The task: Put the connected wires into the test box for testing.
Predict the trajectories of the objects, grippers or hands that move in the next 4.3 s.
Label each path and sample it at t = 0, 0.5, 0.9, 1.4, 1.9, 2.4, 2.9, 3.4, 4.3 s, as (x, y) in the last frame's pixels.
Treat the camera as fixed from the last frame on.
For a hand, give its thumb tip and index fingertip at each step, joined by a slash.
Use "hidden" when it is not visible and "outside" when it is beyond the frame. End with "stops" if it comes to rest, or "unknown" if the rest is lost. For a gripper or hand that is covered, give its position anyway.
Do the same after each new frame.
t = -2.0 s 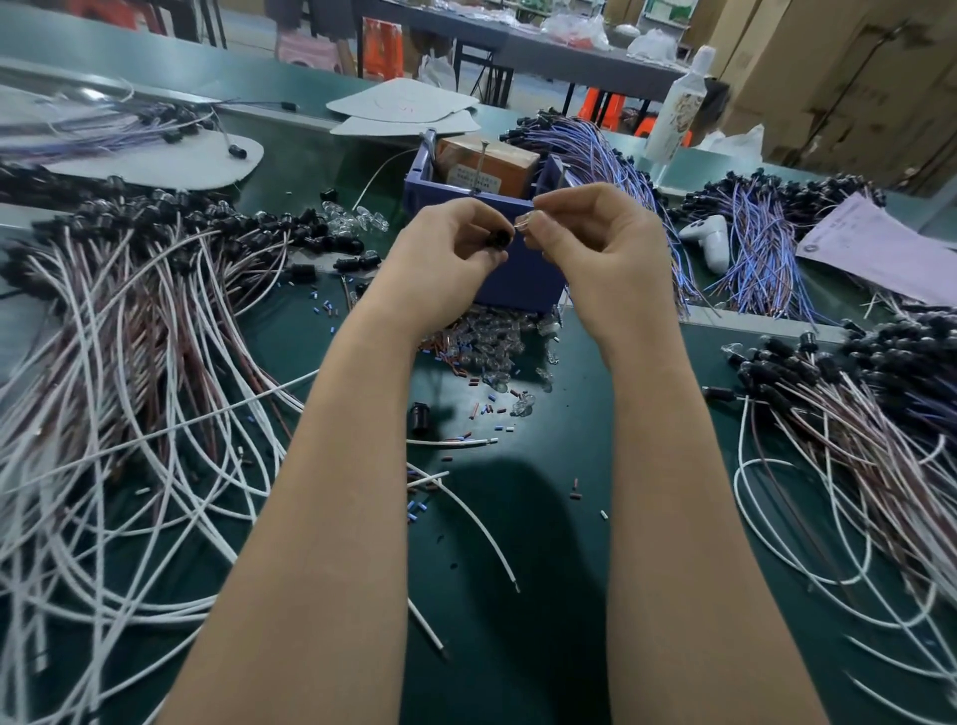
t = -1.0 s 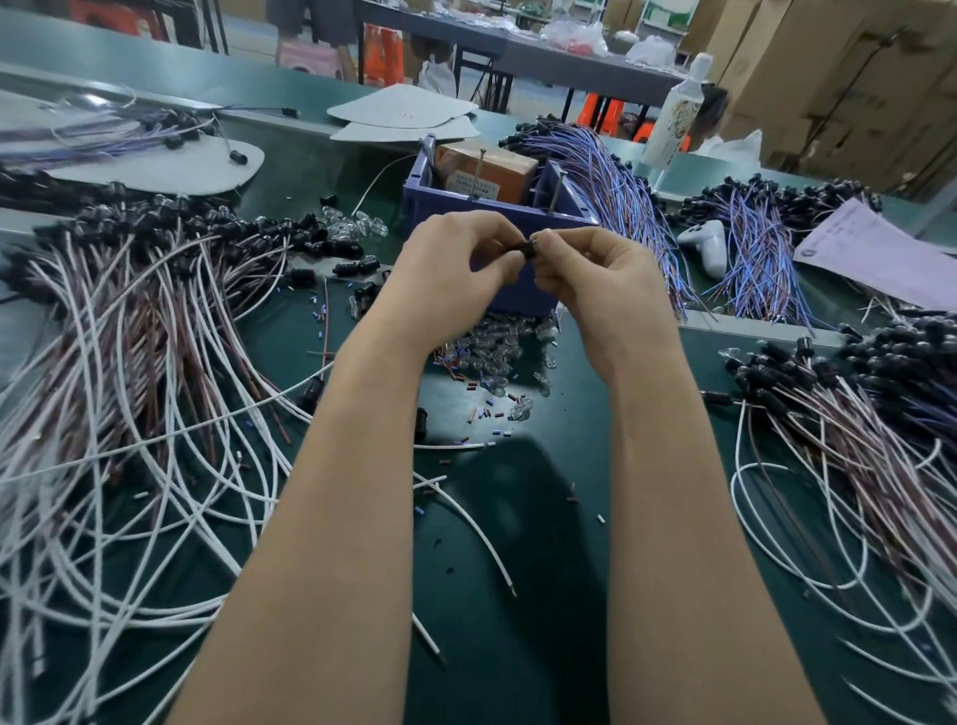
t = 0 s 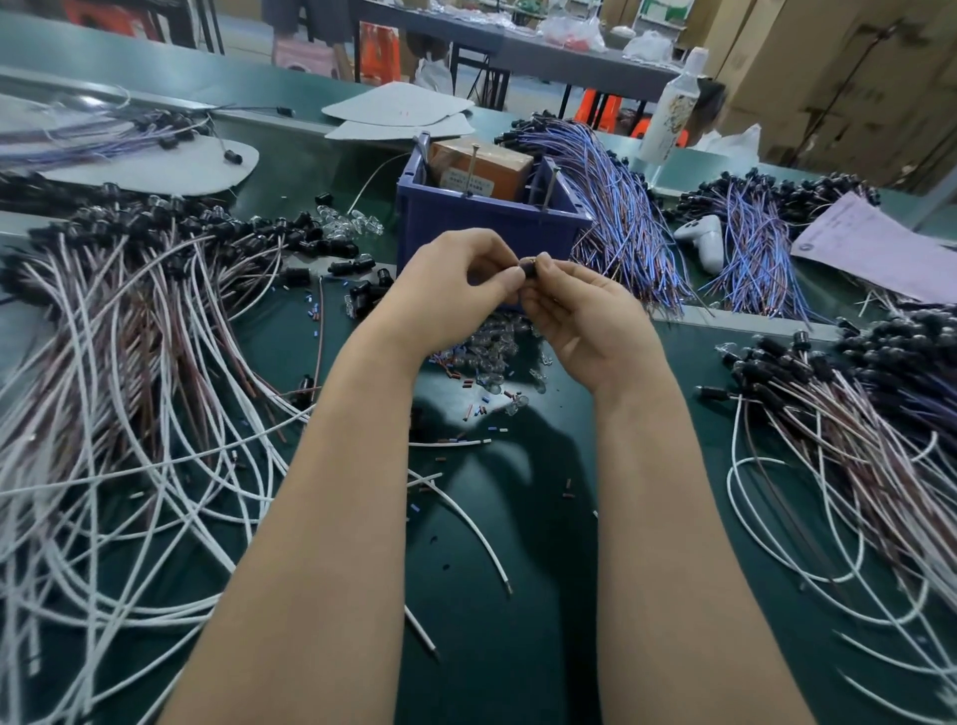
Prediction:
white and brown wire pair with black socket: (525, 268) (525, 282) (519, 294) (504, 260) (497, 258) (503, 256) (515, 257) (524, 264) (520, 284)
small clear bulb: (529, 265) (531, 282) (524, 293) hidden hidden hidden hidden hidden hidden
left hand: (520, 273)/(523, 277) (530, 282)/(520, 296) (520, 295)/(512, 312) (504, 262)/(506, 257) (489, 273)/(506, 257) (494, 266)/(514, 251) (513, 267)/(528, 255) (515, 267)/(522, 266) (524, 286)/(517, 303)
right hand: (529, 262)/(524, 266) (528, 272)/(523, 283) (520, 285)/(511, 295) (515, 333)/(508, 329) (504, 312)/(503, 320) (527, 239)/(524, 239) (522, 233)/(522, 251) (533, 249)/(529, 261) (524, 272)/(512, 289)

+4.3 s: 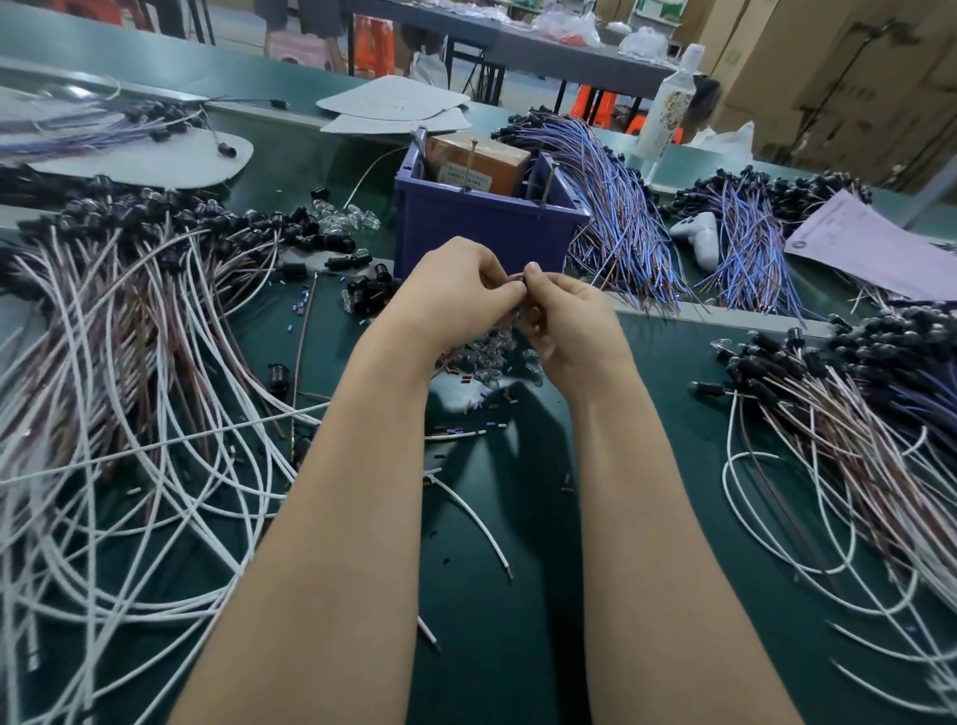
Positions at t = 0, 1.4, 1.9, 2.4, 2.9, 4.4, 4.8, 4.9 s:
white and brown wire pair with black socket: (519, 280) (570, 284) (475, 233) (446, 213) (501, 423) (490, 425) (490, 414) (490, 414)
left hand: (523, 282)/(516, 298) (583, 259)/(565, 328) (404, 180)/(440, 199) (359, 139)/(407, 152) (417, 206)/(450, 241) (475, 233)/(509, 259) stops
right hand: (523, 268)/(511, 285) (582, 268)/(575, 279) (590, 282)/(575, 302) (526, 265)/(504, 285) (566, 258)/(554, 259) (546, 255)/(540, 219) stops

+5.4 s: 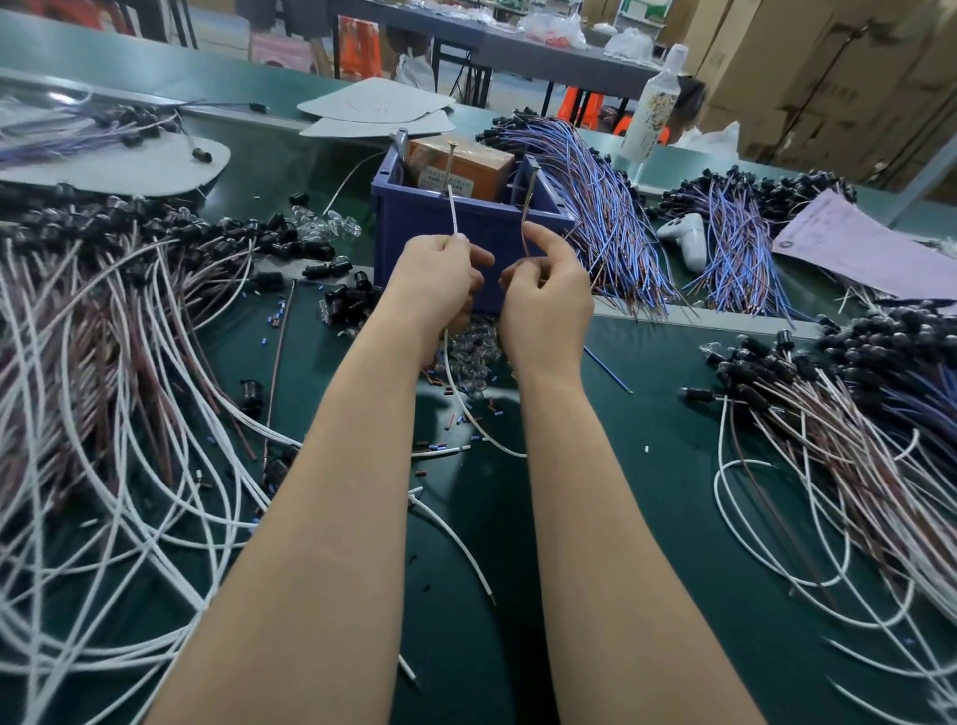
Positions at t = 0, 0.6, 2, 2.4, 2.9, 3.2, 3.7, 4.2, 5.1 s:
white and brown wire pair with black socket: (476, 426) (480, 419) (493, 420) (514, 268) (436, 385) (446, 373) (454, 367) (455, 365) (442, 348)
left hand: (458, 238)/(494, 265) (451, 237)/(488, 260) (414, 136)/(414, 113) (525, 265)/(521, 266) (509, 284)/(509, 283) (512, 289)/(511, 303) (508, 274)/(500, 299) (505, 284)/(490, 310) (466, 261)/(464, 240)
right hand: (531, 264)/(519, 224) (532, 265)/(518, 227) (562, 360)/(566, 364) (523, 269)/(518, 268) (507, 277)/(501, 285) (513, 276)/(510, 290) (508, 266)/(502, 286) (495, 279)/(489, 291) (454, 387)/(467, 384)

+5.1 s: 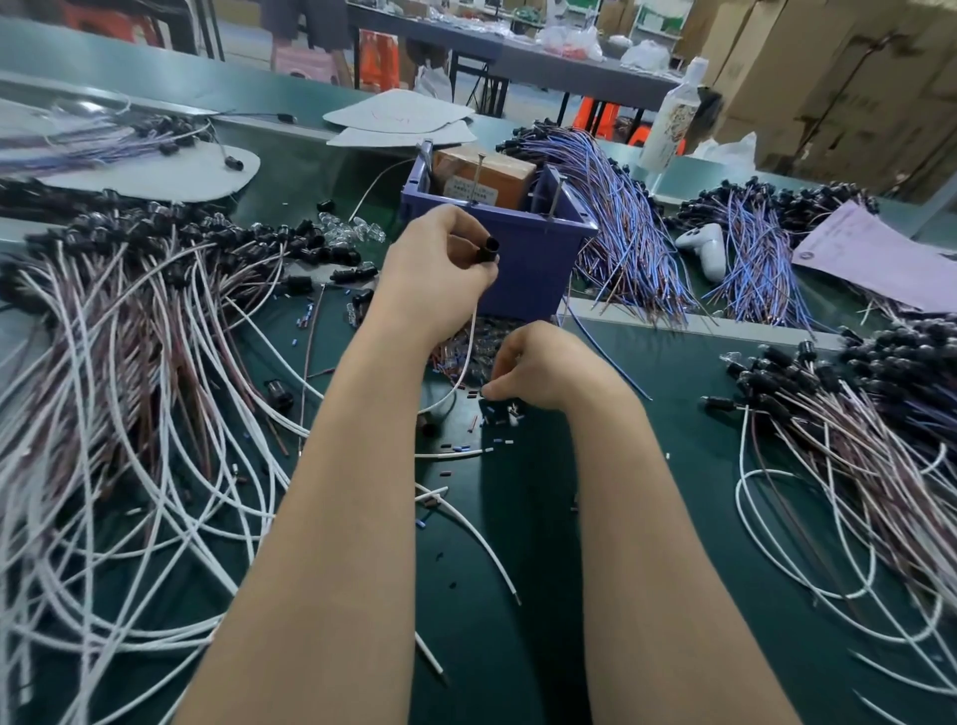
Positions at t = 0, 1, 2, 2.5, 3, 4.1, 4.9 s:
white and brown wire pair with black socket: (468, 351) (448, 381) (453, 391) (475, 390) (483, 391) (462, 362) (481, 365)
small clear bulb: hidden (524, 264) (535, 271) (544, 282) hidden hidden hidden
left hand: (494, 267)/(493, 247) (508, 283)/(515, 266) (524, 282)/(520, 279) (546, 290)/(534, 298) (534, 296)/(516, 315) (493, 246)/(487, 229) (516, 270)/(524, 255)
right hand: (478, 391)/(490, 388) (533, 267)/(526, 253) (536, 262)/(541, 270) (544, 274)/(539, 289) (524, 280)/(519, 305) (470, 321)/(477, 319) (538, 243)/(535, 235)

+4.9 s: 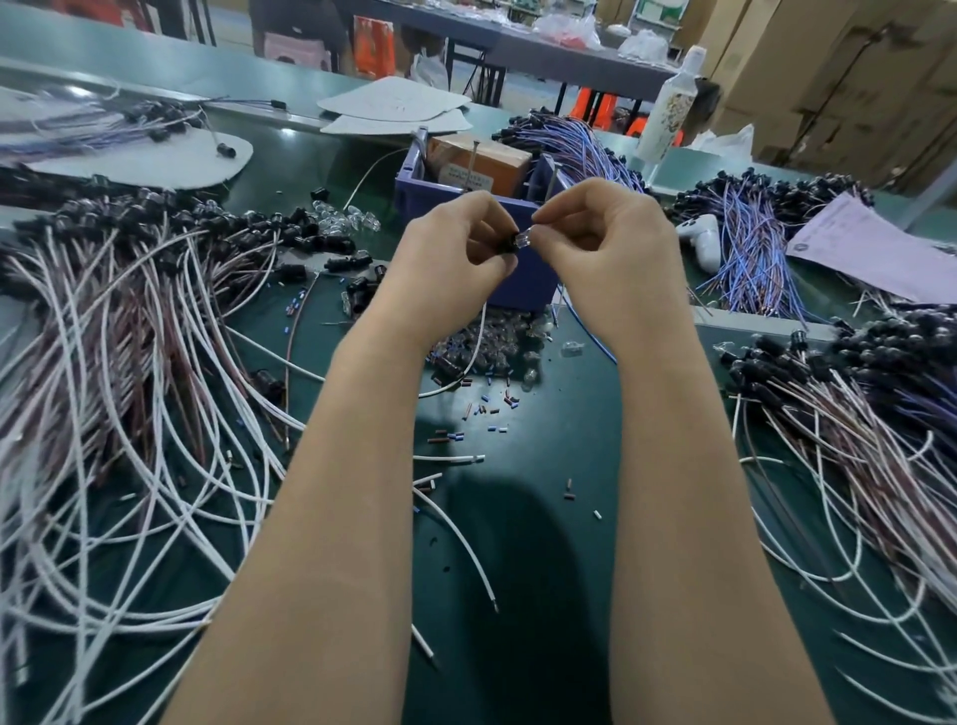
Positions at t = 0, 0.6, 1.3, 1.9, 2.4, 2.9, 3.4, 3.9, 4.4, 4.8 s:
white and brown wire pair with black socket: (476, 353) (470, 364) (340, 386) (485, 231) (464, 249) (501, 399) (514, 410) (521, 413) (541, 411) (544, 412)
small clear bulb: (523, 239) (548, 227) (573, 322) (593, 398) hidden hidden hidden hidden hidden hidden
left hand: (511, 257)/(518, 242) (541, 245)/(537, 244) (608, 224)/(559, 258) (509, 242)/(535, 267) (384, 173)/(415, 176) (476, 245)/(507, 289) (509, 291)/(525, 339) (515, 302)/(533, 344) (514, 302)/(536, 337) (512, 317)/(534, 331)
right hand: (532, 229)/(529, 221) (553, 219)/(551, 221) (598, 242)/(595, 250) (566, 229)/(548, 241) (530, 301)/(507, 314) (574, 270)/(568, 236) (569, 269)/(558, 238) (565, 269)/(551, 239) stops

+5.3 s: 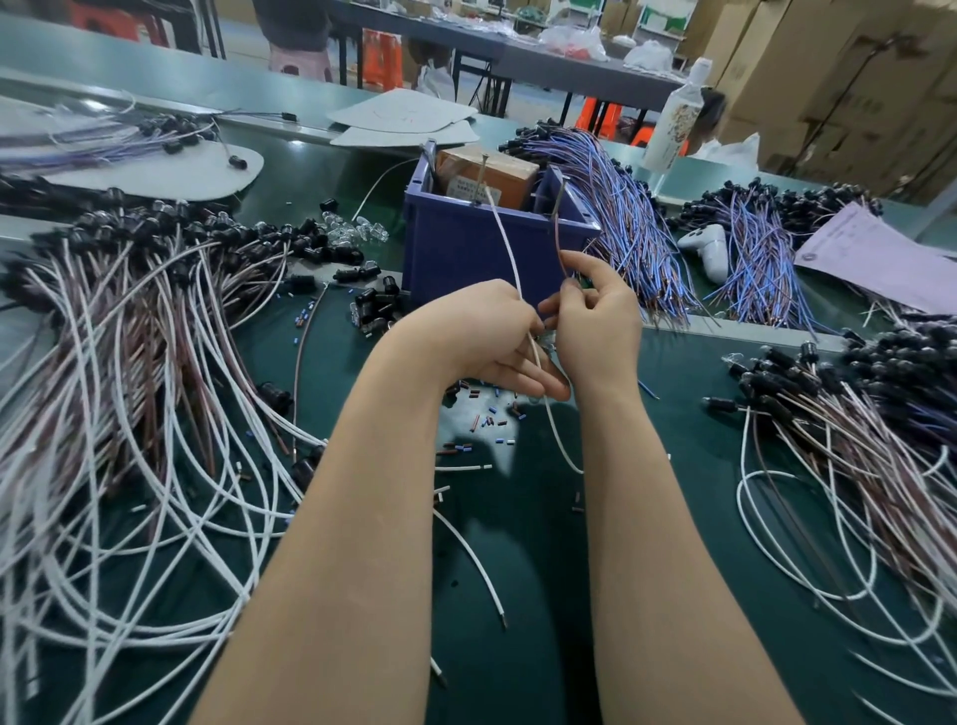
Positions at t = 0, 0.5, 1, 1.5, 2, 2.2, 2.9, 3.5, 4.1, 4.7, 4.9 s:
white and brown wire pair with black socket: (552, 422) (547, 426) (550, 425) (540, 448) (499, 407) (334, 346) (328, 337) (324, 349) stops
left hand: (533, 330)/(544, 345) (524, 328)/(537, 344) (526, 325)/(541, 337) (476, 313)/(485, 336) (454, 165)/(446, 151) (578, 284)/(575, 273) (524, 251)/(527, 268) (520, 282)/(510, 304) (536, 285)/(534, 299) (517, 274)/(524, 263) (516, 294)/(522, 277)
right hand: (570, 281)/(554, 254) (572, 282)/(555, 254) (571, 283)/(553, 256) (594, 296)/(569, 277) (604, 359)/(590, 358) (555, 284)/(560, 278) (557, 240)/(537, 262) (550, 269)/(532, 281) (535, 274)/(533, 286) (538, 356)/(535, 350) (543, 343)/(544, 343)

